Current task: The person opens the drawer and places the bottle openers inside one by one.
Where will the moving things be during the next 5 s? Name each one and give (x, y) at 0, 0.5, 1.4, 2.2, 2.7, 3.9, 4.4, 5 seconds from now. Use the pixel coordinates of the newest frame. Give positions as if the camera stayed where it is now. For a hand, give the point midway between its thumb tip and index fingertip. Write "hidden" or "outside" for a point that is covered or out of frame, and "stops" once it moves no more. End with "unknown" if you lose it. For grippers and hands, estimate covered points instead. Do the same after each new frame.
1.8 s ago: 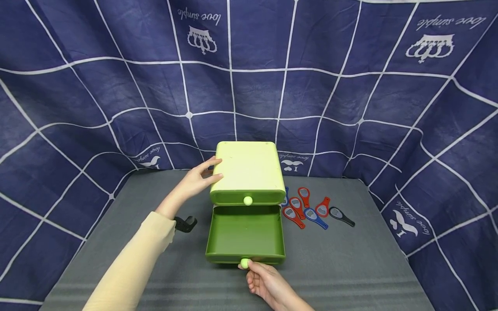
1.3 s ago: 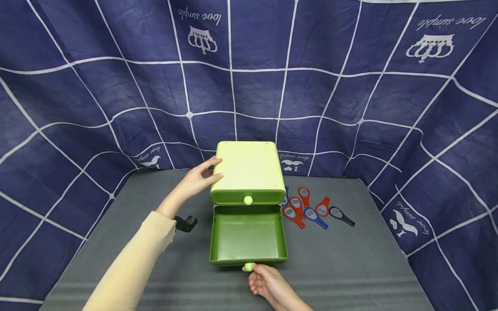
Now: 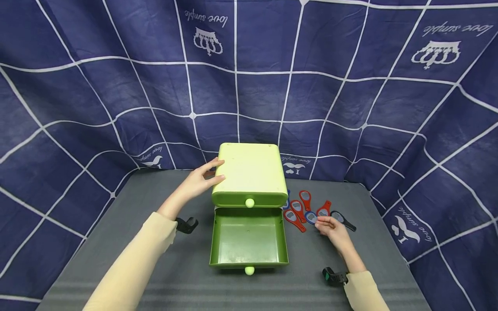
blue bottle opener: (314, 219) (314, 219) (313, 219) (315, 225) (304, 219) (248, 250) stops
right hand: (314, 224) (317, 218) (313, 222) (317, 226) (305, 218) (245, 249) (252, 241) (299, 211)

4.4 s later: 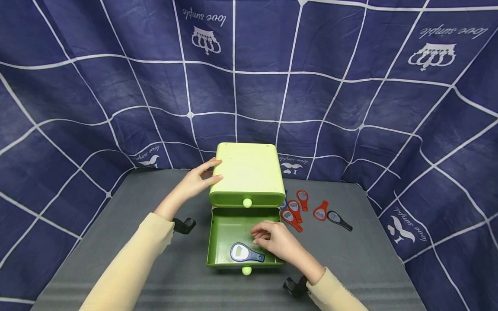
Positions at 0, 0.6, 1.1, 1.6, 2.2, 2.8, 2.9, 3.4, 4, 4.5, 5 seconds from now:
red bottle opener: (291, 219) (291, 219) (291, 219) (289, 218) (289, 218) (291, 221) (292, 222) (300, 219) (284, 225) (254, 239) (250, 242)
right hand: (249, 241) (296, 211) (290, 219) (289, 220) (287, 219) (289, 224) (289, 225) (299, 221) (282, 228) (252, 242) (250, 244)

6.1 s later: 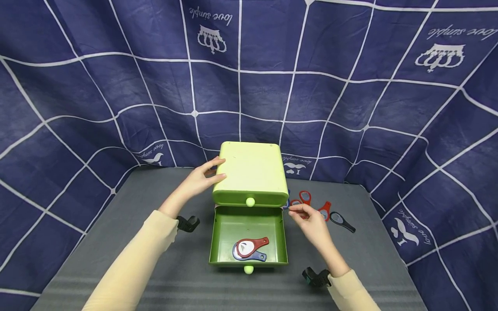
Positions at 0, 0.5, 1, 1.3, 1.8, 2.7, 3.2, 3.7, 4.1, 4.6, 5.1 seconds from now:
red bottle opener: (296, 205) (296, 205) (296, 205) (299, 209) (299, 208) (300, 215) (303, 221) (278, 228) (260, 227) (248, 231) (248, 231)
right hand: (287, 213) (302, 211) (303, 213) (303, 214) (302, 216) (303, 225) (308, 233) (285, 238) (265, 236) (251, 239) (253, 238)

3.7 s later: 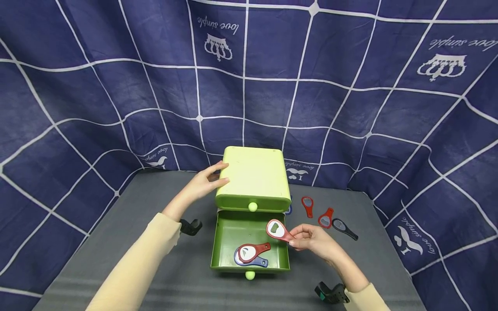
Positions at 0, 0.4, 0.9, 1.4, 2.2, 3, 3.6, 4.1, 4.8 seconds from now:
red bottle opener: (281, 232) (263, 232) (251, 236) stops
right hand: (287, 243) (268, 240) (253, 243) (256, 242) (263, 237) (303, 221) (336, 219) (348, 225) (345, 230)

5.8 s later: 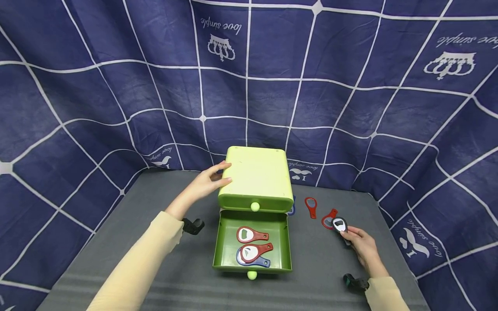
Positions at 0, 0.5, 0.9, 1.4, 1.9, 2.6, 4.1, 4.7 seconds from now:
green plastic drawer with round knob: (253, 244) (253, 244) (253, 244) (253, 244) (253, 244) (253, 244) (253, 243) (252, 229)
blue bottle opener: (254, 262) (254, 262) (254, 262) (254, 262) (254, 262) (254, 262) (254, 262) (250, 242)
red bottle opener: (256, 251) (256, 251) (256, 251) (256, 251) (256, 251) (256, 251) (256, 251) (255, 237)
red bottle opener: (252, 235) (252, 235) (252, 235) (252, 235) (252, 235) (252, 235) (252, 235) (238, 226)
black bottle opener: (342, 230) (314, 226) (286, 232) (263, 233) (258, 234) (258, 236) (258, 236) (258, 224)
right hand: (344, 233) (315, 230) (288, 237) (262, 238) (256, 239) (258, 239) (244, 280) (244, 260)

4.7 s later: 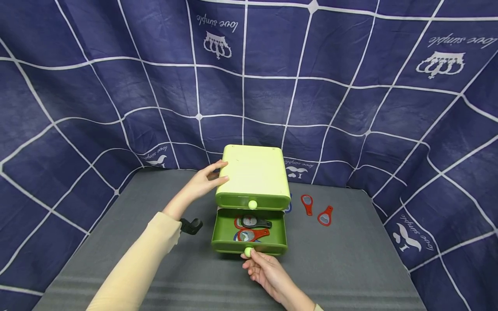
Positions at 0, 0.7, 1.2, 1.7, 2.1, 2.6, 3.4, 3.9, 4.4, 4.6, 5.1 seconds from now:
green plastic drawer with round knob: (250, 227) (250, 218) stops
green plastic drawer with round knob: hidden (247, 229) (247, 229) (247, 229) (247, 229) (247, 229) (251, 228) (251, 234) (251, 244) (251, 248) (249, 251)
right hand: (242, 257) (244, 226) (244, 223) (245, 223) (246, 236) (246, 238) (244, 234) (243, 244) (243, 267) (243, 276) (239, 286)

